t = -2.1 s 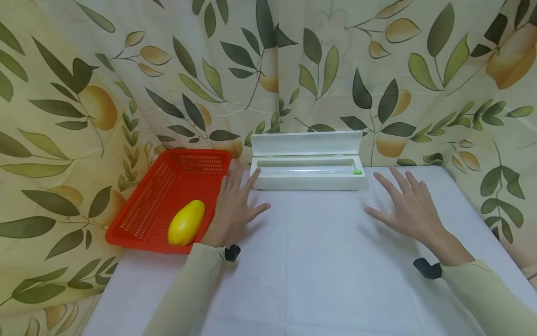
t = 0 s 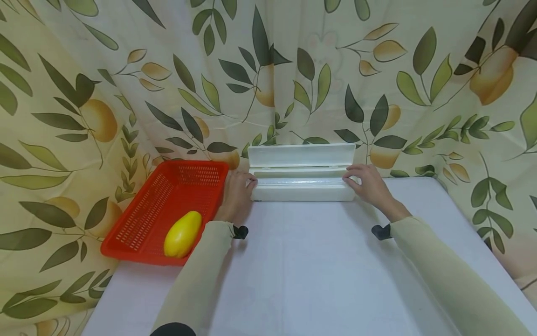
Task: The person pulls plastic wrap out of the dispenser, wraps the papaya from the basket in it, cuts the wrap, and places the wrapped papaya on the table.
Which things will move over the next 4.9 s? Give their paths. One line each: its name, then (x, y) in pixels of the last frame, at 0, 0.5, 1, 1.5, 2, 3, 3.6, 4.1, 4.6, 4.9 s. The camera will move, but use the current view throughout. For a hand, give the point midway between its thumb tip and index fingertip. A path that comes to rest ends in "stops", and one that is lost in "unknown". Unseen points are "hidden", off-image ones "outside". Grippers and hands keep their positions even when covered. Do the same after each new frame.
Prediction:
clear plastic wrap sheet: (300, 181) (300, 178) (301, 176) (301, 174) (301, 172) (302, 168) (303, 166) (302, 165) stops
left hand: (267, 181) (265, 174) (265, 170) (264, 166) (263, 161) (261, 154) (260, 151) (260, 147) (258, 143) (258, 141)
right hand: (354, 179) (355, 173) (355, 170) (357, 168) (358, 164) (361, 157) (363, 154) (364, 150) (366, 145) (368, 144)

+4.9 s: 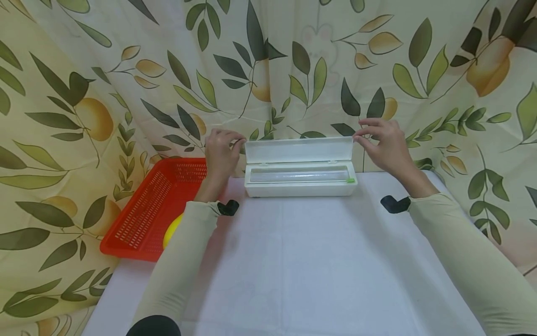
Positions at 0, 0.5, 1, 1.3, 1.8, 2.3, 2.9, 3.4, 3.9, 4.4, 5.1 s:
clear plastic wrap sheet: (300, 158) (300, 155) (300, 153) (301, 151) (300, 149) (301, 148) (302, 149) (304, 153) (305, 161) (306, 170) (307, 190)
left hand: (254, 137) (252, 134) (250, 129) (249, 126) (247, 122) (244, 120) (241, 121) (238, 129) (234, 139) (232, 154) (230, 188)
right hand: (365, 138) (368, 134) (371, 129) (372, 126) (376, 123) (381, 120) (389, 122) (397, 130) (404, 148) (410, 164) (416, 205)

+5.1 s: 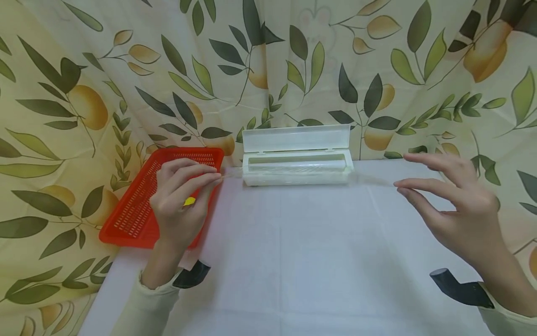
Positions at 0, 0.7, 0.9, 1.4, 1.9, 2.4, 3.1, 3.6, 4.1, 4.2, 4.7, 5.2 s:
yellow papaya: (190, 202) (190, 202) (190, 202) (190, 202) (190, 202) (190, 202) (190, 202) (190, 202) (190, 202) (190, 202) (190, 202) (188, 217)
clear plastic wrap sheet: (305, 177) (301, 197) (300, 206) (299, 216) (299, 218) stops
left hand: (229, 175) (237, 228) (241, 244) (253, 262) (257, 271) (257, 274) (257, 275) (255, 273) (245, 236) (238, 224) (205, 187) (199, 207)
right hand: (412, 189) (392, 228) (381, 239) (371, 263) (366, 269) (365, 273) (361, 265) (362, 258) stops

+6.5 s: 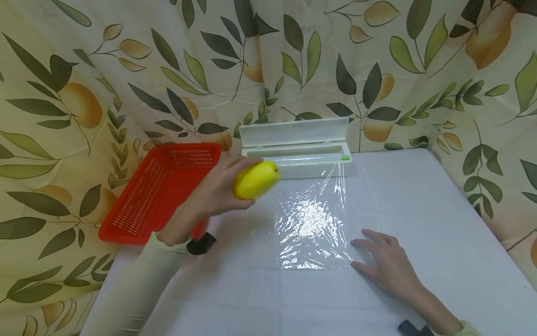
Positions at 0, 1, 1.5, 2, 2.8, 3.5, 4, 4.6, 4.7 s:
yellow papaya: (255, 180) (305, 219) (308, 222) (308, 221) (305, 219) (300, 217) stops
left hand: (267, 182) (313, 219) (317, 221) (317, 221) (312, 218) (269, 250) (263, 261) (260, 259) (260, 257)

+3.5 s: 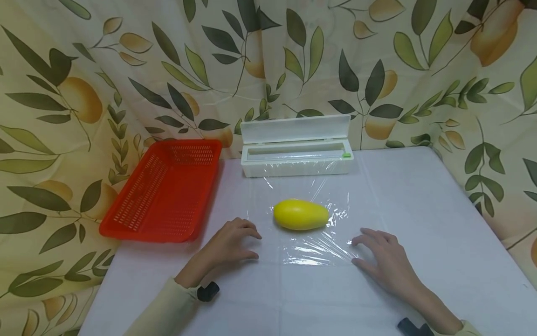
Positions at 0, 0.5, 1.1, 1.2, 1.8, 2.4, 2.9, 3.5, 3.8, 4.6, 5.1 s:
clear plastic wrap sheet: (300, 213) (300, 213) (300, 212) (299, 210) (299, 203) (300, 196) stops
left hand: (269, 247) (263, 259) (260, 256) (260, 254) (262, 229) (276, 200) (286, 191) (287, 197) (285, 199) (283, 201) (279, 197)
right hand: (362, 253) (363, 258) (365, 260) (364, 257) (363, 230) (348, 199) (336, 195) (330, 202) (332, 203) (336, 203) (342, 196)

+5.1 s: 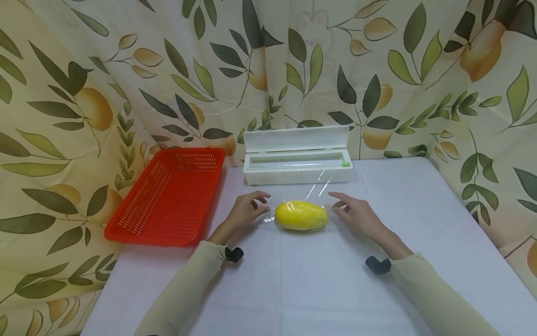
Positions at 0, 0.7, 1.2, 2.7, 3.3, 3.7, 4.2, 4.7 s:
yellow papaya: (301, 216) (301, 216) (301, 215) (301, 206) (301, 202) (301, 197) (301, 194) (300, 191)
clear plastic wrap sheet: (300, 200) (300, 200) (300, 199) (300, 194) (300, 192) (300, 189) stops
left hand: (280, 203) (271, 201) (291, 213) (296, 204) (299, 198) (299, 196) (298, 191) (298, 189)
right hand: (341, 202) (341, 212) (333, 219) (329, 202) (325, 200) (324, 196) (325, 190) (324, 187)

